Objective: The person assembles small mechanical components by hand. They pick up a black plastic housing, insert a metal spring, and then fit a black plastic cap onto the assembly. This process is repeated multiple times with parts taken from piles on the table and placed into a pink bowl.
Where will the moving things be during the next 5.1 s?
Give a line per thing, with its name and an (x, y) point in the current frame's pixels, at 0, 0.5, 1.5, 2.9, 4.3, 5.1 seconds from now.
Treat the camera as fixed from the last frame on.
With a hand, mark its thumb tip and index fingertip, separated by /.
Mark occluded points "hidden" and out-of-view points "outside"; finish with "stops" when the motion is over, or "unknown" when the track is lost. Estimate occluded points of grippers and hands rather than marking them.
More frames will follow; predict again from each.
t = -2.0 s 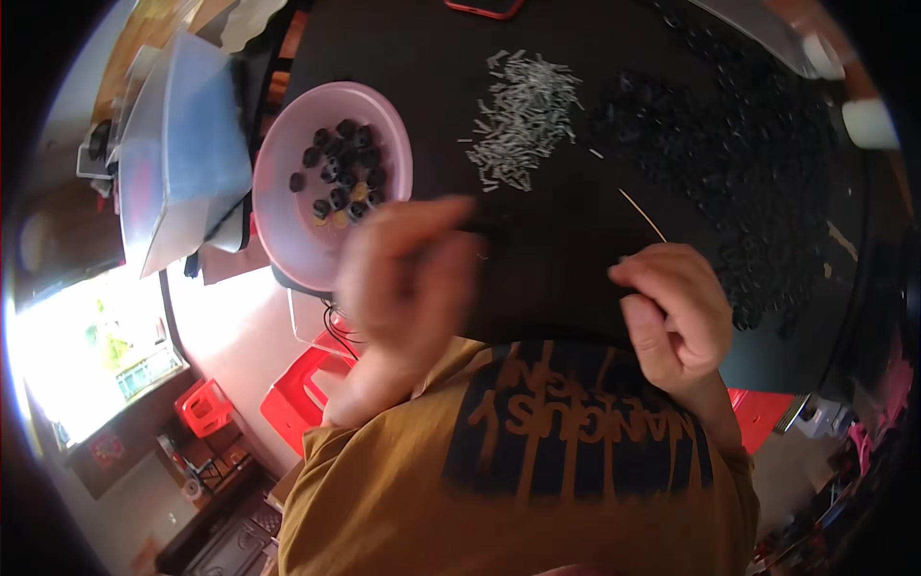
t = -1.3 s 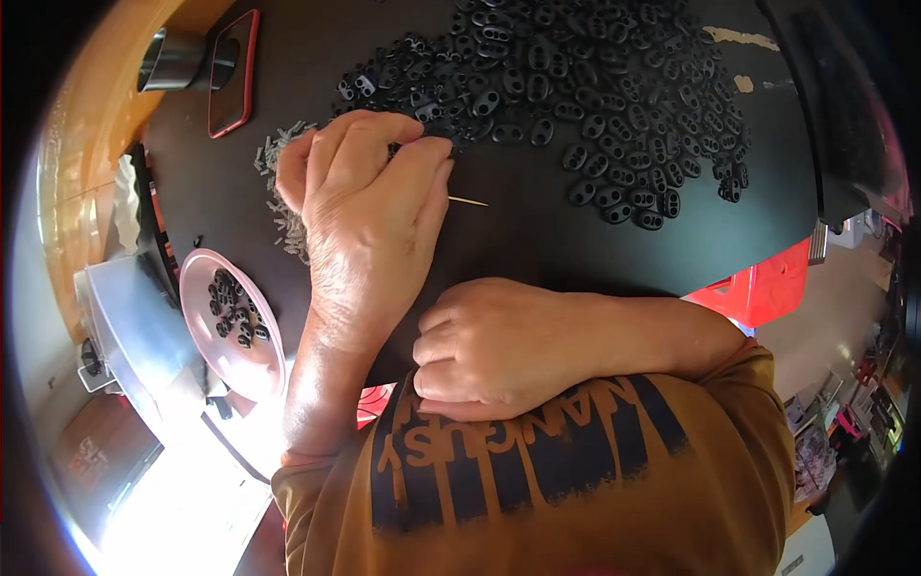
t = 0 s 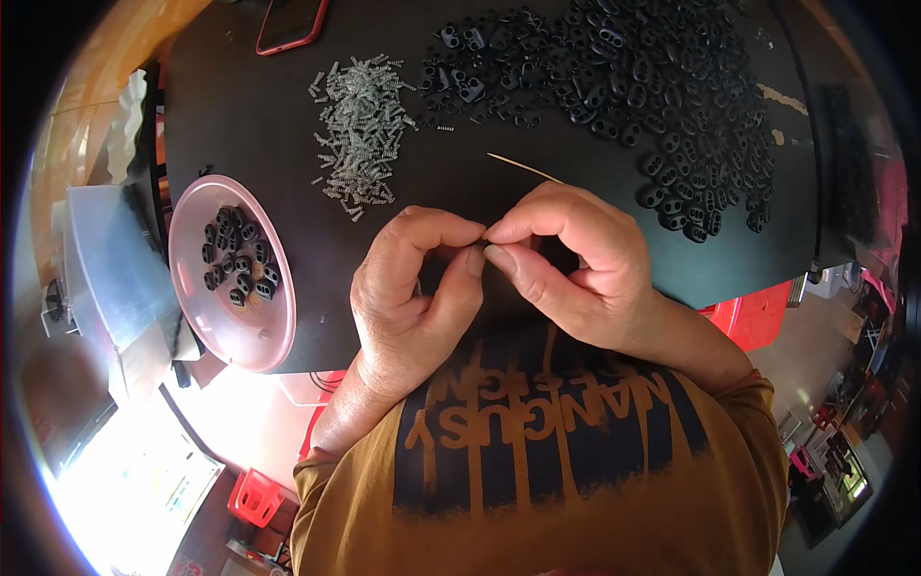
small black plastic plunger: (482, 243) (429, 241) (417, 230) (416, 221) (439, 226) (453, 245)
small metal spring: (445, 128) (445, 128) (442, 162) (427, 219) hidden hidden
left hand: (468, 255)/(464, 235) (421, 253)/(408, 237) (405, 240)/(402, 219) (402, 234)/(402, 200) (429, 243)/(421, 209) (455, 260)/(451, 225)
right hand: (507, 256)/(505, 237) (482, 153)/(475, 141) (465, 166)/(454, 158) (467, 218)/(450, 204) (456, 243)/(452, 226) (487, 257)/(488, 240)

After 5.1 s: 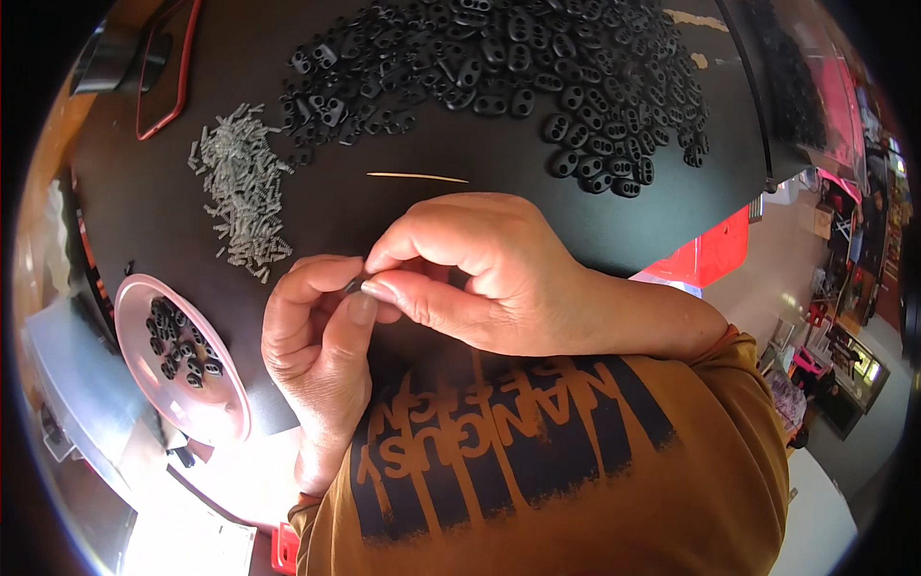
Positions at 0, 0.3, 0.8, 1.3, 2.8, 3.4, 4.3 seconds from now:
small black plastic plunger: (354, 285) (341, 280) (341, 280) (341, 283) (374, 275) (374, 273) (393, 278)
small metal spring: hidden (357, 274) (356, 274) (355, 277) (393, 266) hidden hidden
black oval plastic housing: (557, 127) (557, 127) (557, 127) (549, 139) (302, 311) (301, 321) (328, 296)
left hand: (362, 299)/(345, 266) (346, 292)/(326, 266) (340, 295)/(325, 266) (340, 298)/(326, 265) (370, 291)/(358, 257) (371, 288)/(357, 248) (384, 304)/(359, 218)
right hand: (390, 289)/(385, 271) (511, 173)/(513, 152) (582, 133)/(578, 117) (567, 139)/(569, 127) (418, 273)/(373, 224) (413, 281)/(357, 241) (425, 292)/(369, 236)

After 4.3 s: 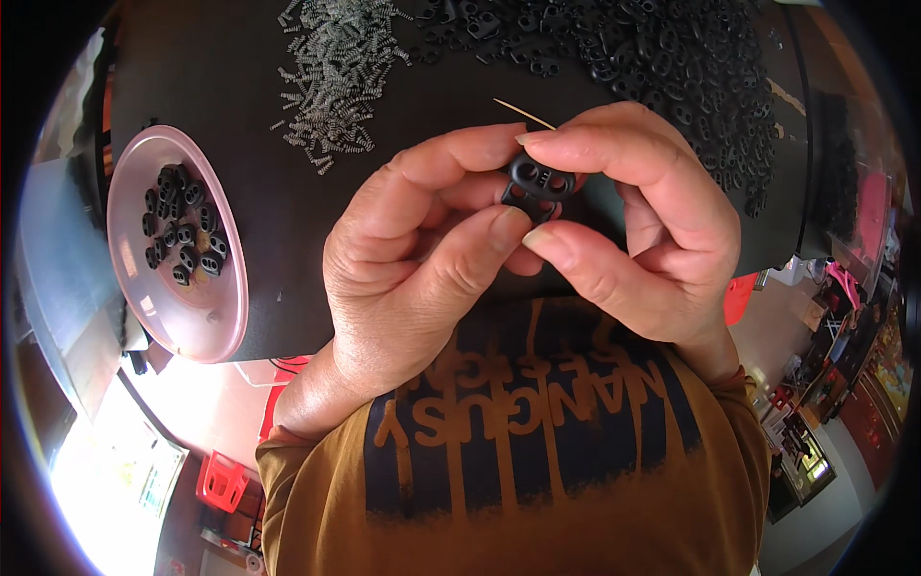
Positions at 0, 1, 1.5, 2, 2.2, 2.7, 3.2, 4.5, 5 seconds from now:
small black plastic plunger: (528, 204) (539, 220) (548, 219) hidden hidden hidden hidden hidden hidden
black oval plastic housing: (541, 177) (543, 197) (553, 194) (365, 226) hidden hidden hidden hidden hidden
left hand: (516, 228)/(501, 131) (517, 265)/(511, 176) (515, 246)/(513, 170) (337, 279)/(315, 214) (153, 310)/(104, 295) (590, 125)/(622, 90) (599, 98)/(619, 83) (460, 224)/(467, 188) (433, 293)/(435, 269)
right hand: (558, 231)/(543, 146) (563, 248)/(530, 160) (566, 234)/(546, 155) (536, 296)/(525, 220) (514, 326)/(497, 295) (516, 322)/(496, 305) (525, 332)/(509, 325) (538, 312)/(529, 297) (440, 189)/(407, 165)

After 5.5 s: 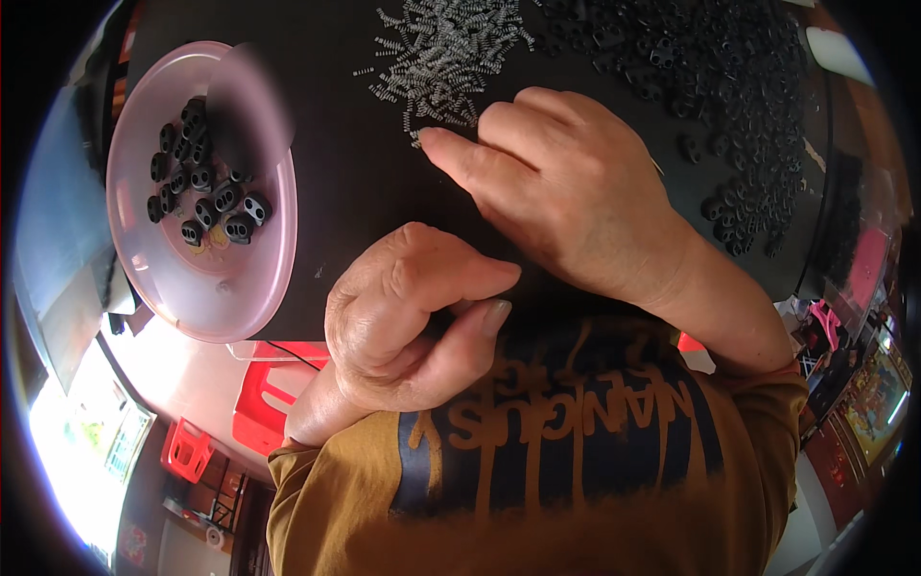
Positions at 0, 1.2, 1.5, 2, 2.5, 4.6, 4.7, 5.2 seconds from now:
small black plastic plunger: hidden hidden hidden (485, 239) (550, 224) (569, 230) (569, 230) (563, 223)
left hand: (482, 303)/(495, 275) (480, 284)/(495, 253) (480, 284)/(495, 251) (481, 256)/(476, 207) (540, 233)/(544, 186) (545, 243)/(551, 210) (546, 243)/(550, 213) (554, 235)/(545, 199)
right hand: (498, 184)/(447, 145) (537, 173)/(542, 163) (557, 166)/(566, 155) (593, 185)/(588, 170) (601, 250)/(608, 184) (607, 243)/(613, 222) stops

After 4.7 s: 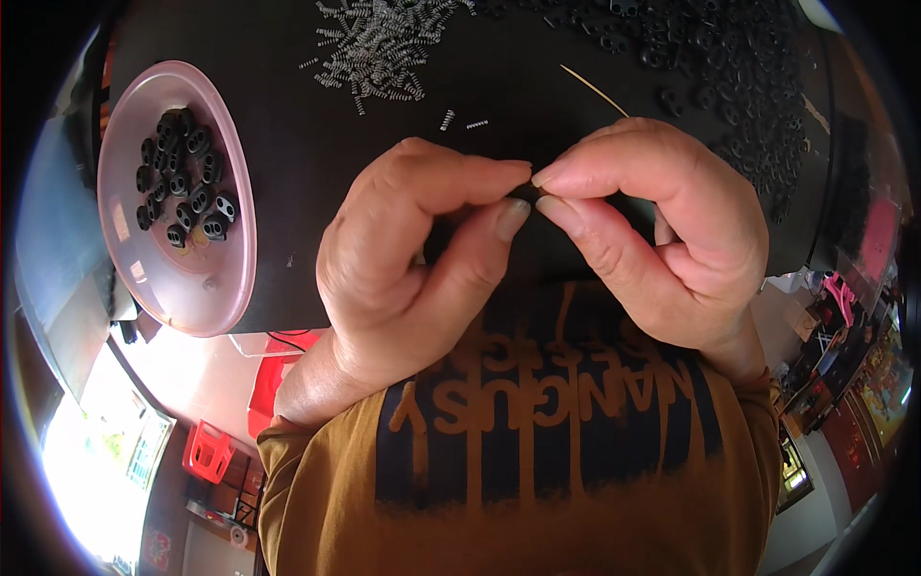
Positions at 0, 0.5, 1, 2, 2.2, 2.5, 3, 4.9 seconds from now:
small black plastic plunger: (524, 193) (514, 186) (512, 190) (510, 180) (512, 183) (513, 194) (544, 175) (567, 170)
small metal spring: hidden (545, 190) (544, 190) (543, 188) (537, 191) (553, 190) (579, 188) (593, 176)
left hand: (501, 211)/(499, 176) (503, 199)/(493, 162) (499, 205)/(490, 180) (499, 191)/(495, 152) (505, 197)/(492, 157) (492, 213)/(486, 171) (539, 192)/(530, 155) (557, 176)/(556, 145)
right hand: (571, 205)/(562, 172) (571, 207)/(560, 170) (556, 210)/(555, 200) (566, 204)/(553, 161) (559, 208)/(550, 173) (546, 212)/(550, 189) (579, 215)/(578, 181) (674, 111)/(676, 78)

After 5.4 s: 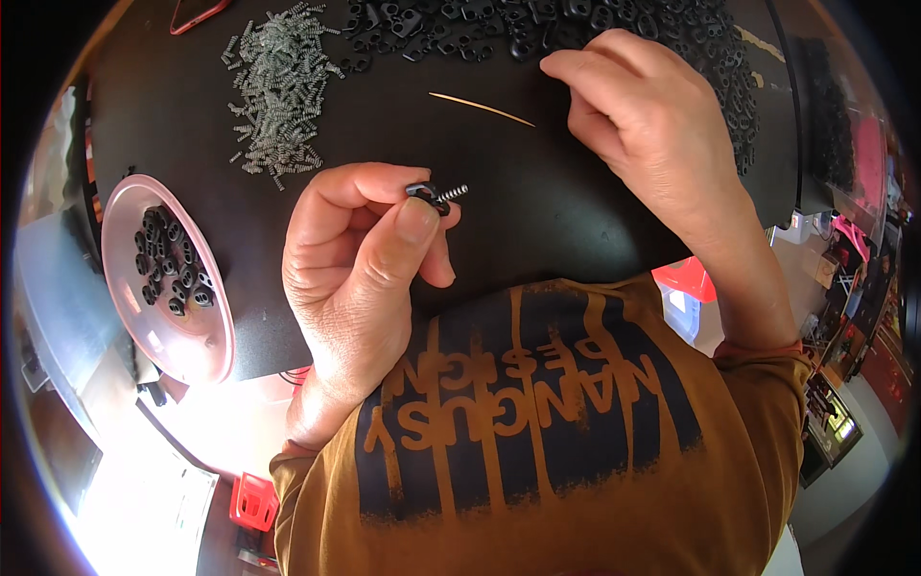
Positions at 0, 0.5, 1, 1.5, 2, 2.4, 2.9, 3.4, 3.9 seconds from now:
small black plastic plunger: (435, 194) (448, 190) (460, 186) (456, 186) (456, 185) (456, 189) (456, 186) (464, 191) (466, 194)
small metal spring: (464, 192) (477, 189) (491, 185) (485, 186) (476, 186) hidden hidden hidden hidden
black oval plastic housing: (554, 104) (551, 140) (517, 177) (511, 184) (497, 183) (485, 181) (483, 170) (475, 166) (474, 169)
right hand: (587, 91)/(556, 64) (594, 128)/(543, 109) (567, 175)/(511, 152) (560, 175)/(502, 154) (544, 175)/(483, 154) (532, 182)/(472, 155) (528, 174)/(478, 142) (512, 187)/(461, 135) (496, 222)/(449, 123)

